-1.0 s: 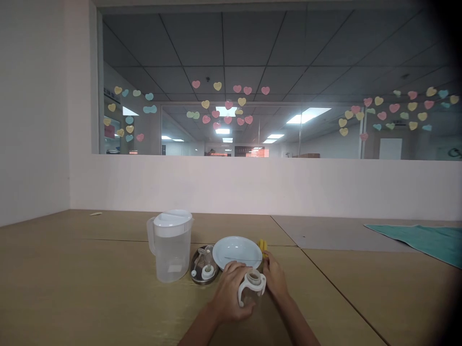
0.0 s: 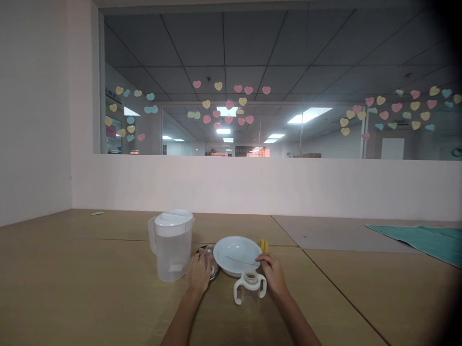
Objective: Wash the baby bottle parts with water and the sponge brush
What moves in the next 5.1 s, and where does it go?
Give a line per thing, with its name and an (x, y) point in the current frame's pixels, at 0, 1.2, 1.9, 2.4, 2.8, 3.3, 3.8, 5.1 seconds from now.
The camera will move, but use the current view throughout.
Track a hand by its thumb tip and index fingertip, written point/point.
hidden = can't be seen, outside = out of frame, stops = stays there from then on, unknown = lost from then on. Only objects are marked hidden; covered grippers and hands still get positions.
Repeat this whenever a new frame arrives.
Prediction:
thin wire straw brush: (243, 261) (245, 252) (250, 255) (252, 249) (248, 245) (250, 251) (258, 245) (252, 252)
bottle straw with round disc and weighted ball: hidden (203, 249) (220, 235) (226, 248) (231, 252) (234, 255) (237, 258) (241, 257)
left hand: (209, 256)/(208, 255) (207, 256)/(205, 262) (211, 246)/(216, 239) (229, 252)/(234, 248) (232, 258)/(236, 250) (234, 259)/(238, 258) (237, 261)/(241, 264) (239, 262)/(242, 268)
right hand: (262, 260)/(256, 262) (248, 242)/(249, 258) (259, 237)/(261, 246) (270, 233)/(263, 240) (265, 231)/(258, 242) (266, 235)/(261, 248) (245, 243)/(242, 257) (255, 238)/(250, 250)

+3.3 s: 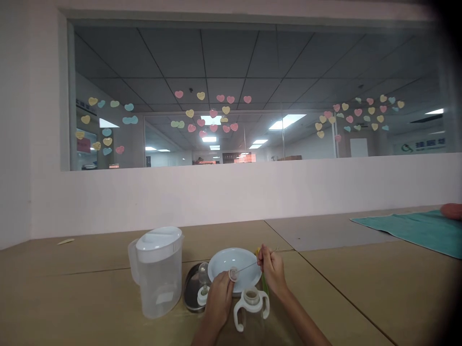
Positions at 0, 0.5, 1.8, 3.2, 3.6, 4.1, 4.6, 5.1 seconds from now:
thin wire straw brush: (249, 266) (256, 258) (251, 267) (250, 273) (246, 275) (244, 276) (242, 275) hidden
left hand: (232, 277)/(237, 275) (235, 278)/(241, 282) (238, 279)/(242, 286) (240, 277)/(244, 279) (237, 278)/(240, 285) stops
right hand: (263, 245)/(260, 260) (242, 256)/(241, 274) (253, 250)/(248, 264) (251, 257)/(249, 276) (251, 265)/(248, 281) (245, 269)/(246, 286) (244, 270)/(244, 286) (241, 269)/(242, 284)

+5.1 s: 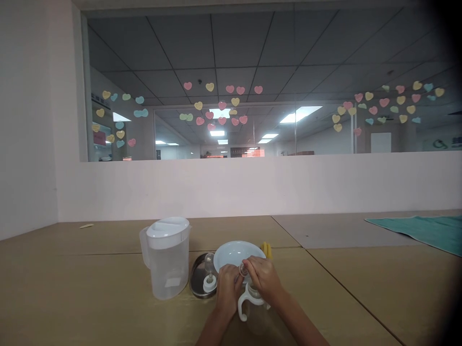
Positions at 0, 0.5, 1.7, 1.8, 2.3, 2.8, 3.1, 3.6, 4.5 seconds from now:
thin wire straw brush: hidden hidden (252, 270) (252, 270) (251, 267) (249, 263) (249, 262) (290, 248) (255, 263)
bottle straw with round disc and weighted ball: (242, 270) (242, 266) (242, 268) (242, 266) (239, 265) (243, 264) (242, 263) (229, 260) (229, 256)
left hand: (245, 269)/(245, 279) (245, 266)/(247, 273) (241, 267)/(244, 276) (242, 266)/(245, 276) (239, 266)/(244, 264) (246, 264)/(250, 265) (243, 265)/(248, 265) (229, 262)/(233, 262) (228, 259)/(232, 256)
right hand: (246, 261)/(246, 275) (244, 256)/(236, 261) (262, 267)/(257, 275) (264, 268)/(258, 276) (264, 265)/(257, 273) (253, 256)/(252, 268) (254, 260)/(249, 265) (284, 243)/(273, 246) (261, 249)/(258, 262)

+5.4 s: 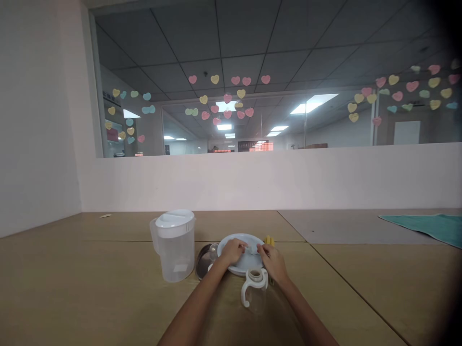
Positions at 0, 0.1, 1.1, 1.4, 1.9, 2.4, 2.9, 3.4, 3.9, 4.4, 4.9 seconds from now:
bottle straw with round disc and weighted ball: (248, 247) (246, 229) (260, 247) (262, 251) (256, 262) (256, 274) stops
left hand: (247, 243)/(247, 246) (246, 233)/(250, 237) (258, 246)/(263, 242) (260, 252)/(267, 248) (258, 265)/(263, 271) (246, 261)/(253, 254) (214, 255)/(214, 252) (217, 260)/(216, 261) (219, 262)/(218, 249) (220, 264)/(219, 250) (219, 263)/(221, 262)

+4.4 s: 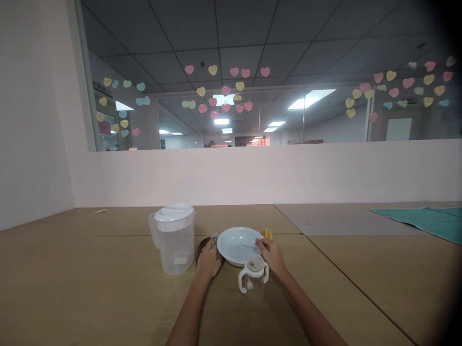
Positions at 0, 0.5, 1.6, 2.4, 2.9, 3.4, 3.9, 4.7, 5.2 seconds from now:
thin wire straw brush: (253, 246) (252, 246) (251, 247) hidden hidden hidden hidden (241, 245) (241, 245)
white screw collar with nipple: hidden hidden (218, 251) (250, 235) (260, 234) (261, 231) (266, 239) (255, 259) (251, 259)
left hand: (219, 256)/(218, 243) (218, 256)/(220, 254) (214, 240)/(215, 237) (249, 230)/(251, 228) (258, 226)/(258, 226) (257, 231)/(266, 232) (252, 256)/(252, 238) (256, 280)/(249, 251) (252, 276)/(247, 251)
right hand: (258, 239)/(256, 246) (258, 239)/(256, 247) (262, 234)/(257, 246) (250, 238)/(248, 234) (262, 237)/(258, 225) (259, 236)/(259, 223) (260, 238)/(266, 231) (247, 259)/(248, 248) (247, 261)/(245, 250)

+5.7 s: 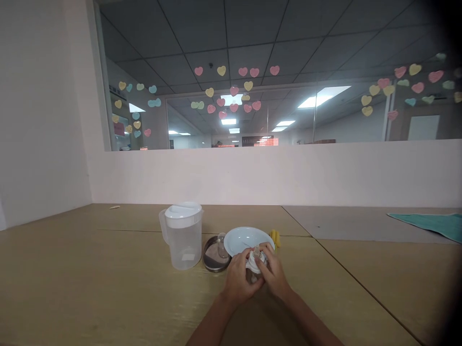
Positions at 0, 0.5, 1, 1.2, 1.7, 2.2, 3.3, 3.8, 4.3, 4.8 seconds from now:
left hand: (261, 277)/(254, 250) (262, 276)/(252, 252) (260, 277)/(253, 251) (259, 277)/(251, 255) (261, 276)/(252, 255) (259, 277)/(252, 255) (261, 277)/(255, 254) (260, 278)/(253, 248) (259, 281)/(252, 248) (236, 260)/(238, 243)
right hand: (257, 256)/(253, 255) (264, 262)/(261, 263) (257, 279)/(250, 270) (254, 280)/(247, 271) (264, 255)/(263, 246) (262, 253)/(260, 247) (258, 260)/(256, 251) (252, 259)/(254, 256) (253, 261)/(257, 259) (253, 264)/(257, 257)

